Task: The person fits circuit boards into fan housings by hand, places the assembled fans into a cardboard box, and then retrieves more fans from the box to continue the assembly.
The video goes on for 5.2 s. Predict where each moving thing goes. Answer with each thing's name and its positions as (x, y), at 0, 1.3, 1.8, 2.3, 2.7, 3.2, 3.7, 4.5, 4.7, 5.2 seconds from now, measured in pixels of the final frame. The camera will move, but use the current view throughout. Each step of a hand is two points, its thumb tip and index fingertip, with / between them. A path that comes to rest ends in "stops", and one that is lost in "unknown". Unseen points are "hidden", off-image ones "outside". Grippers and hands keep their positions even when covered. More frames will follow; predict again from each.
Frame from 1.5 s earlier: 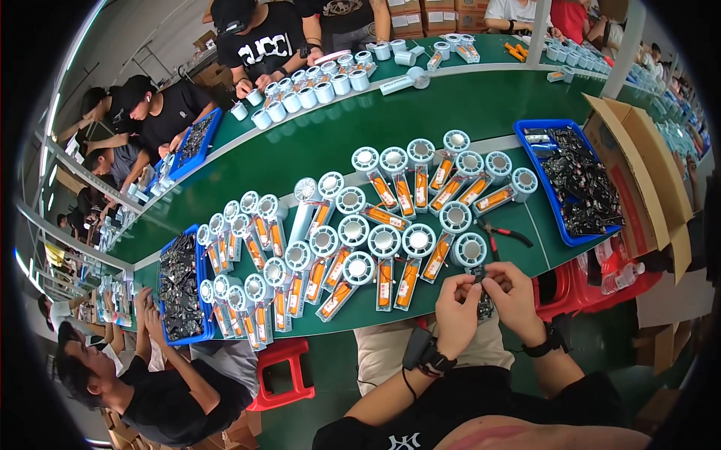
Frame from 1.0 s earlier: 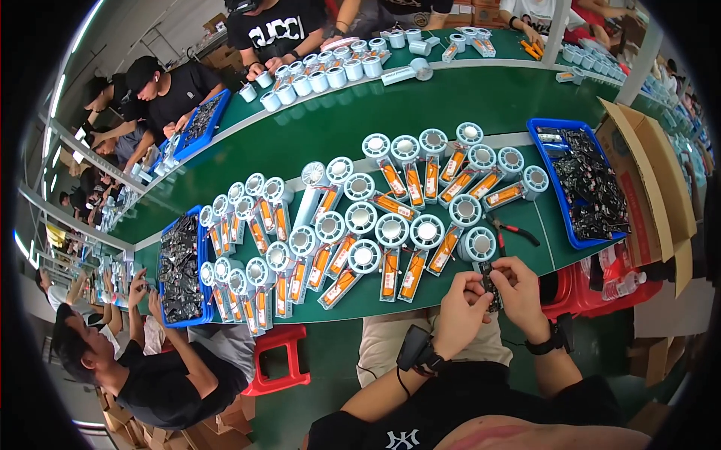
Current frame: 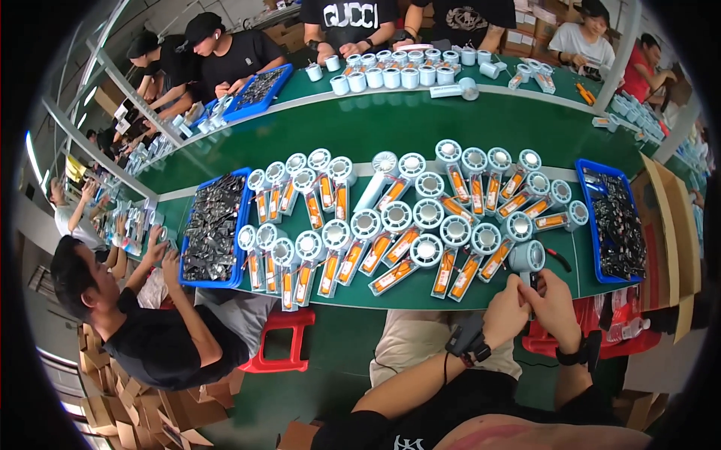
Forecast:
light blue fan housing with black circuit board: (527, 270) (550, 133) (514, 105) (513, 110) (496, 119) stops
light blue fan with orange battery: (522, 171) (522, 171) (522, 171) (522, 171) (522, 171) (514, 171) (543, 183) (520, 274) stops
pair of light blue fans with orange batteries: hidden hidden hidden (463, 94) (463, 94) (463, 94) (463, 94) (463, 94) (463, 94) (392, 113)
left hand: (532, 300)/(521, 289) (532, 329)/(535, 312) (532, 316)/(533, 307) (531, 313)/(531, 307) (529, 311)/(528, 309) (526, 308)/(524, 305) (523, 298)/(523, 266) (488, 310)/(500, 294) (462, 196)/(464, 183) (395, 114)/(378, 102)
right hand: (527, 286)/(534, 279) (556, 219)/(559, 198) (524, 129)/(532, 124) (531, 147)/(532, 143) (532, 153)/(533, 154) (515, 173)/(527, 155) (551, 198)/(566, 156) (512, 286)/(526, 248) (514, 283)/(535, 249) (512, 283)/(533, 248)

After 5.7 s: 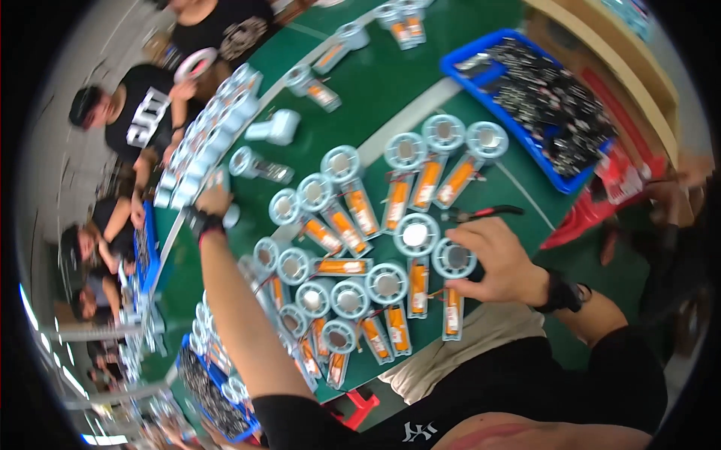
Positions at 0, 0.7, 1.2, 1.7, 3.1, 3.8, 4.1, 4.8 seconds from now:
pair of light blue fans with orange batteries: (223, 197) (591, 211) (559, 315) (536, 247) (502, 233) stops
red and black pliers: (479, 215) (490, 208) (497, 202) (530, 185) (522, 181) stops
light blue fan with orange battery: (311, 87) (311, 87) (311, 87) (311, 87) (246, 140) (223, 134) (232, 179) (232, 179)
plain light blue fan housing: (274, 128) (274, 128) (274, 128) (274, 128) (274, 128) (274, 128) (209, 223) (204, 215)
left hand: (240, 189)/(226, 177) (516, 223)/(532, 199) (520, 321)/(527, 307) (515, 258)/(513, 248) (286, 137)/(277, 130) (247, 139)/(240, 134) (217, 198)/(209, 199) (206, 218)/(205, 217)
right hand: (458, 279)/(458, 229) (473, 256)/(479, 217) (509, 232)/(512, 203) (537, 220)/(546, 195) (544, 212)/(542, 211) (541, 215)/(538, 216) stops

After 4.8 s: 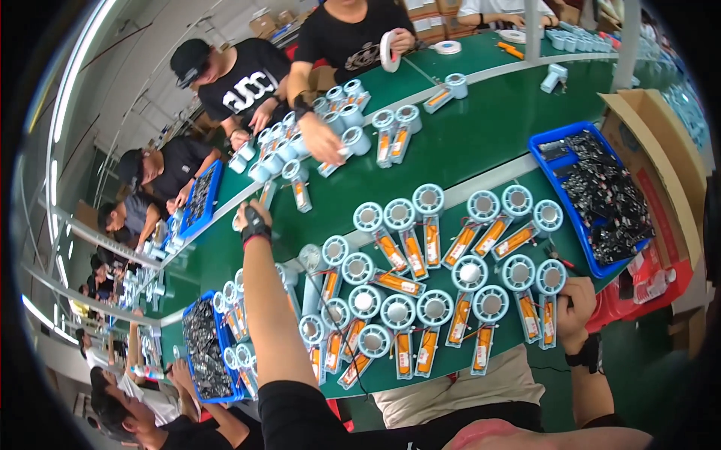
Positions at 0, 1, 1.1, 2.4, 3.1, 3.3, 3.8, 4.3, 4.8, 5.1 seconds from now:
plain light blue fan housing: (261, 202) (230, 246) (230, 246) hidden hidden hidden hidden hidden hidden hidden
left hand: (255, 207)/(254, 206) (395, 358)/(374, 332) (390, 363)/(364, 338) outside outside outside outside outside outside outside
right hand: (567, 293)/(565, 292) (540, 312)/(547, 285) (535, 312)/(544, 283) (417, 369)/(415, 370) (405, 444)/(402, 444) (391, 446)/(387, 446) outside stops

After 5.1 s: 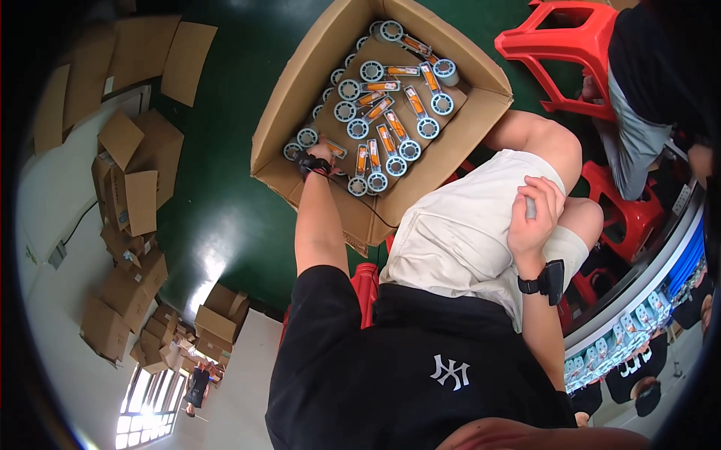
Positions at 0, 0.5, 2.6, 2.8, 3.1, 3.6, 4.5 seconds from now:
light blue fan with orange battery: (299, 156) (299, 156) (311, 155) (314, 153) (302, 154) stops
light blue fan with orange battery: (320, 143) (316, 143) (311, 132) (311, 132) (305, 130) (303, 128) (301, 135)
light blue fan with orange battery: (358, 105) (358, 105) (358, 105) (358, 105) (358, 105) (358, 105) (356, 85)
left hand: (327, 132)/(333, 152) (332, 154)/(320, 154) (302, 150)/(286, 142) (305, 144)/(295, 136) (327, 147)/(326, 142) (323, 139)/(320, 136) (360, 83)/(333, 83)

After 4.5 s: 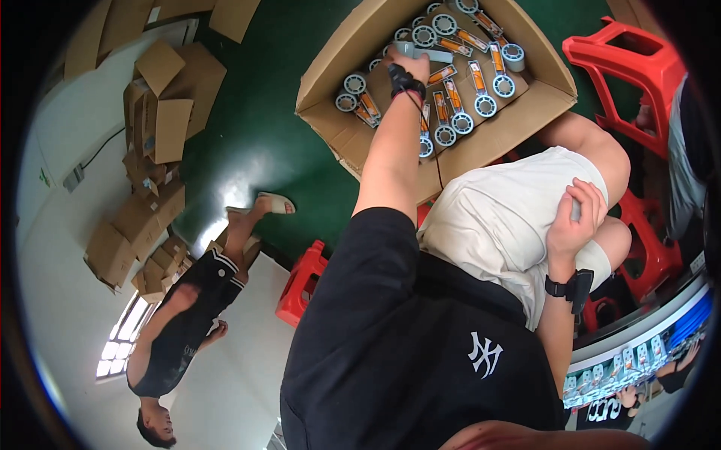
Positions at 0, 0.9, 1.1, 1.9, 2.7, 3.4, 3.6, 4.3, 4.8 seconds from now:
light blue fan with orange battery: (419, 53) (401, 57) (398, 62) (376, 92) (366, 72) stops
light blue fan with orange battery: (437, 78) (437, 78) (437, 78) (437, 78) (420, 83) (382, 56) (378, 55) (371, 57) (371, 57)
light blue fan with orange battery: (438, 40) (438, 40) (438, 40) (438, 40) (438, 40) (438, 40) (438, 40) (442, 36) (406, 36)
left hand: (421, 54)/(394, 49) (398, 58)/(378, 45) (386, 62)/(375, 42) (373, 92)/(377, 88) (413, 102)/(403, 88) (387, 62)/(384, 58) (389, 67)/(385, 60) (425, 43)/(412, 27) (403, 41)/(399, 31)

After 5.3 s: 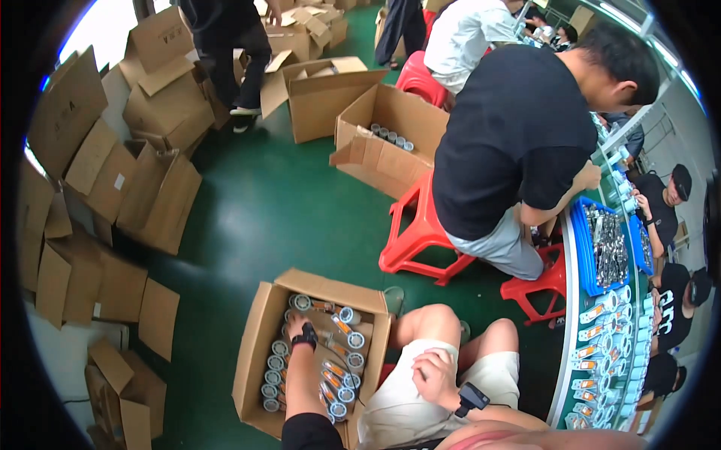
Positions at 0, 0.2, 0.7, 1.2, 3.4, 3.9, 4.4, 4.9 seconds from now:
light blue fan with orange battery: (306, 327) (291, 334) (294, 332) (292, 330) hidden hidden hidden hidden
light blue fan with orange battery: (348, 333) (348, 333) (348, 333) (348, 333) (317, 318) (299, 308) (288, 306) (280, 310)
left hand: (302, 319)/(298, 314) (295, 328)/(292, 323) (281, 332)/(282, 324) (286, 303)/(276, 290) (320, 315)/(313, 303) (295, 297)/(293, 285) (297, 293)/(291, 282) (303, 308)/(302, 301)

